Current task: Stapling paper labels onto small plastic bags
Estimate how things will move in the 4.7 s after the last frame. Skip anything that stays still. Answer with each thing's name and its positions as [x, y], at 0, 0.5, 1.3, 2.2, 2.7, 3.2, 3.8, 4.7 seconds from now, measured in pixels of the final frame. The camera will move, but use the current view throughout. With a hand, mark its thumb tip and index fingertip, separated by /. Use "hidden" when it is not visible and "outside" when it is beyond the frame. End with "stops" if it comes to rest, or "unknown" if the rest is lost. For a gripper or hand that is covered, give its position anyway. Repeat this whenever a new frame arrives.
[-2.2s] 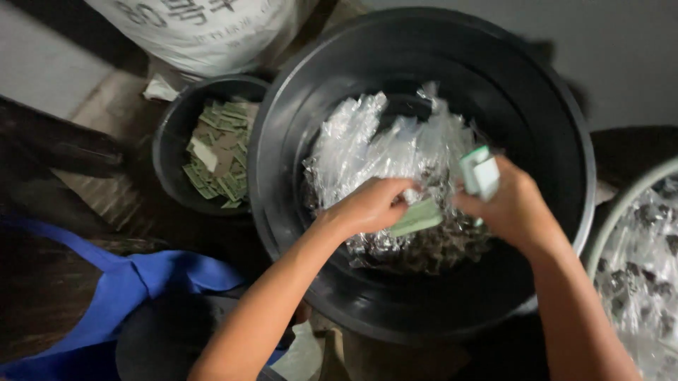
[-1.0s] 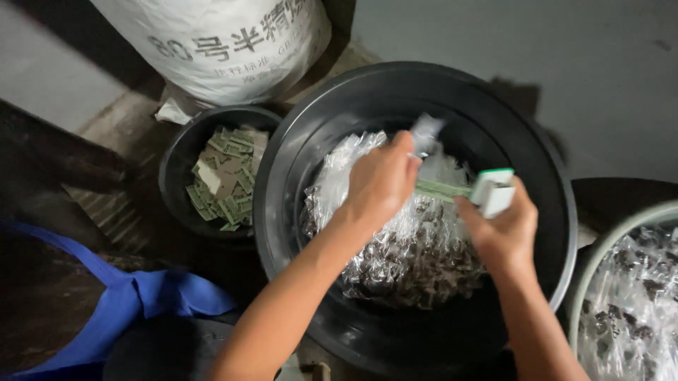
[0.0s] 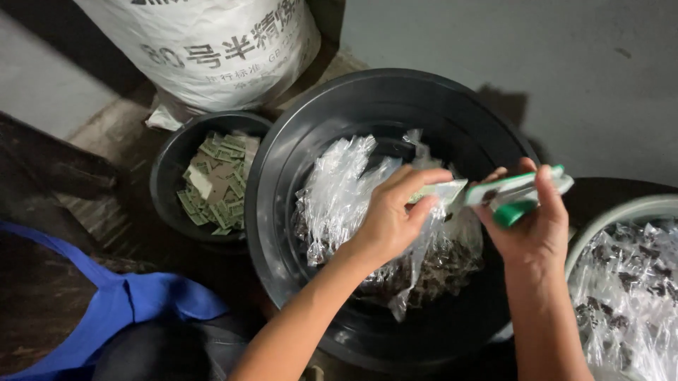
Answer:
green and white stapler: [516, 193] [485, 192] [514, 189] [502, 199] [528, 202] [507, 203] [523, 190] [516, 185]
green paper label: [439, 193] [443, 226] [459, 177] [464, 188] [469, 197] [437, 199] [447, 216] [424, 221]
small clear plastic bag: [418, 252] [431, 263] [446, 205] [446, 216] [443, 229] [421, 232] [431, 242] [412, 249]
small clear plastic bag: hidden hidden [321, 191] [415, 248] [428, 232] [410, 235] [423, 246] [405, 254]
left hand: [434, 203]/[448, 178] [454, 229]/[446, 220] [315, 196]/[314, 193] [439, 235]/[421, 221] [434, 203]/[459, 202] [424, 204]/[408, 177] [437, 220]/[430, 219] [416, 227]/[401, 228]
right hand: [522, 176]/[523, 172] [480, 170]/[478, 187] [483, 183]/[500, 175] [465, 201]/[491, 195] [478, 200]/[497, 197] [459, 201]/[472, 196] [501, 178]/[498, 182] [484, 178]/[492, 178]

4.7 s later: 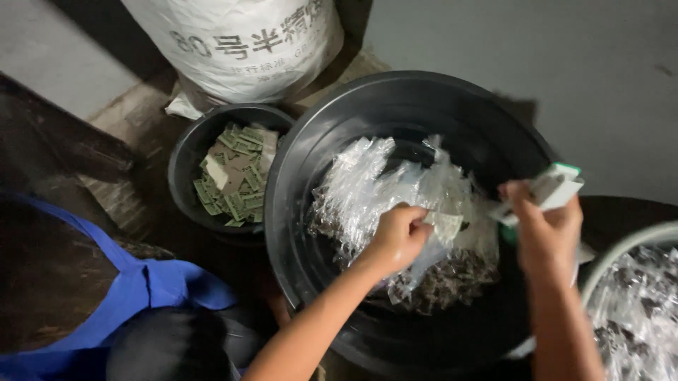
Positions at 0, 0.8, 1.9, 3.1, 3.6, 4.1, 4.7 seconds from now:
green and white stapler: [542, 195] [557, 199] [552, 216] [521, 195] [502, 197] [497, 211] [493, 205]
green paper label: [443, 224] [506, 174] [501, 197] [464, 225] [462, 230] [448, 200] [447, 192]
small clear plastic bag: [429, 252] [473, 200] [479, 238] [466, 256] [466, 262] [432, 235] [441, 216]
small clear plastic bag: [422, 256] [466, 205] hidden hidden hidden hidden hidden
small clear plastic bag: hidden [346, 168] [481, 219] [457, 255] [457, 264] [426, 238] [438, 216]
left hand: [434, 230]/[419, 230] [347, 168]/[346, 168] [502, 204]/[520, 178] [477, 234]/[469, 220] [479, 242]/[465, 232] [441, 206]/[413, 194] [459, 237]/[418, 171]
right hand: [509, 185]/[516, 186] [521, 192]/[544, 190] [498, 215]/[523, 206] [513, 169]/[510, 199] [490, 174]/[492, 201] [463, 220]/[482, 209] [458, 211]/[481, 201]

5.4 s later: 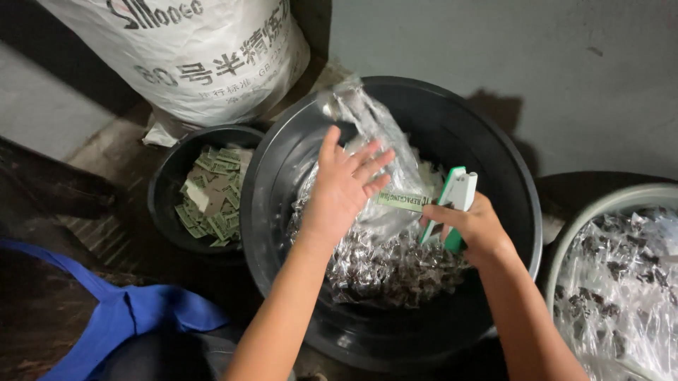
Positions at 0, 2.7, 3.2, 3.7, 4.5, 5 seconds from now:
green and white stapler: [453, 201] hidden hidden hidden [500, 201] [478, 204]
handful of paper labels: hidden hidden [203, 216] [154, 179] [380, 266] [380, 294]
left hand: [364, 172]/[344, 129] [198, 203]/[190, 204] [222, 207]/[211, 210] [163, 192]/[163, 192] [392, 230]/[391, 210] [385, 261]/[381, 263]

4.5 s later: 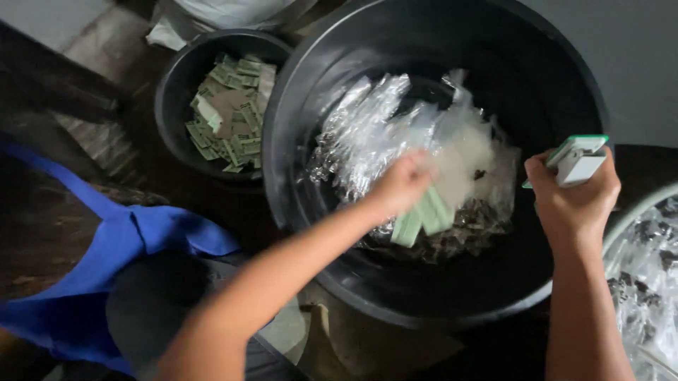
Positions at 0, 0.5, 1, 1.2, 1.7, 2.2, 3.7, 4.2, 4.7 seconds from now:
green and white stapler: [576, 161] [550, 161] [553, 174] [607, 164] [606, 158] [526, 131] [606, 147] [561, 146] [628, 135]
green paper label: hidden [420, 220] [474, 157] [528, 151] [526, 142] [481, 130] [491, 164] [484, 167] [552, 104]
handful of paper labels: [422, 215] [413, 244] stops
small clear plastic bag: hidden hidden hidden hidden [376, 114] [466, 111] [494, 189] [477, 198] [504, 131]
left hand: [431, 176]/[434, 153] [415, 208]/[412, 209] [479, 145]/[477, 143] [427, 90]/[425, 92] [385, 125]/[382, 134] [465, 125]/[443, 129] [495, 173]/[493, 167] [481, 175]/[482, 174] [448, 83]/[438, 88]
right hand: [536, 159]/[556, 155] [516, 168]/[538, 166] [504, 160]/[533, 157] [549, 159]/[572, 152] [555, 148]/[580, 144] [486, 139]/[511, 128] [602, 121]/[596, 137] [566, 113]/[556, 140] [575, 119]/[602, 114]

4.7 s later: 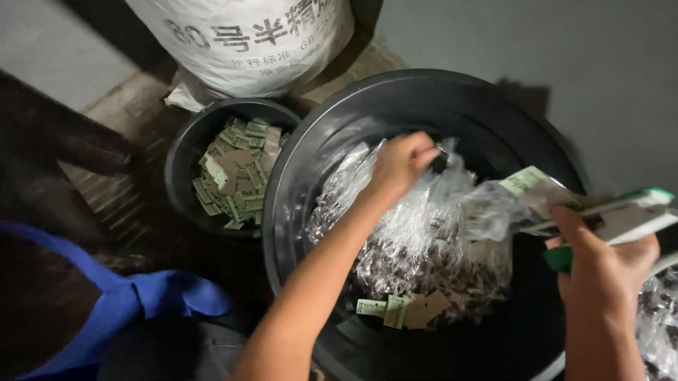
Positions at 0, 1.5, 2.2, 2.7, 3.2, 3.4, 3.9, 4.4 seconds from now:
green and white stapler: [609, 222] [619, 248] [546, 225] [551, 222] [575, 220] [572, 219] [542, 216] [575, 228]
green paper label: [535, 187] [549, 243] [497, 262] [474, 214] [515, 190] [499, 195] [491, 201] [525, 218]
small clear plastic bag: [493, 208] [514, 270] [484, 288] [455, 249] [482, 209] [478, 221] [474, 243] [492, 257]
small clear plastic bag: hidden [508, 267] [477, 291] [443, 253] [477, 214] [472, 225] hidden hidden
small clear plastic bag: hidden hidden hidden hidden [346, 170] [368, 165] [481, 195] [502, 237]
left hand: [438, 159]/[430, 162] [519, 239]/[543, 242] [492, 255]/[493, 249] [458, 215]/[462, 205] [353, 186]/[352, 183] [358, 163]/[367, 173] [483, 221]/[465, 219] [527, 218]/[541, 190]
right hand: [557, 204]/[582, 200] [553, 242]/[575, 231] [540, 204]/[535, 221] [512, 222]/[522, 215] [530, 214]/[555, 209] [524, 211]/[548, 207] [492, 216]/[519, 210] [515, 221]/[541, 211]

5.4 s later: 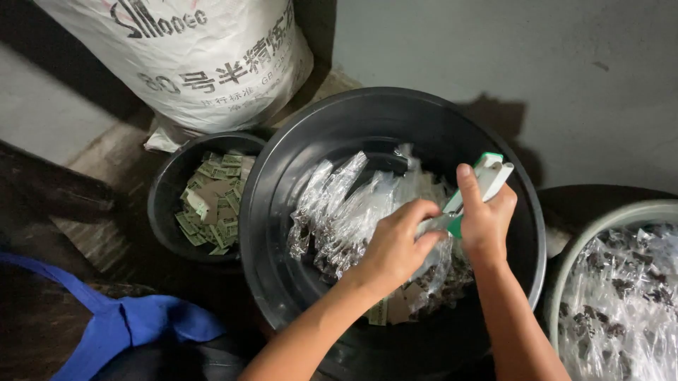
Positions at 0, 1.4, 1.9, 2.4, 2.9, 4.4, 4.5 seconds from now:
green and white stapler: [479, 190] [480, 202] [476, 205] [444, 211] [447, 203] [433, 221] [438, 223]
green paper label: [432, 225] [413, 208] [423, 199] [409, 205] [405, 205] [400, 231] [400, 232]
small clear plastic bag: [432, 259] [404, 247] [412, 233] [411, 226] [405, 226] [399, 264] [398, 265]
small clear plastic bag: [427, 259] [399, 249] [407, 235] [408, 229] [402, 228] [395, 266] [394, 267]
left hand: [444, 232]/[436, 210] [409, 216]/[391, 204] [421, 215]/[395, 188] [398, 219]/[395, 207] [386, 216]/[383, 199] [412, 253]/[404, 236] [418, 254]/[406, 239]
right hand: [464, 168]/[468, 193] [452, 214]/[460, 202] [443, 213]/[460, 206] [432, 215]/[446, 202] [426, 221]/[442, 211] [417, 241]/[429, 224] [420, 241]/[432, 225]

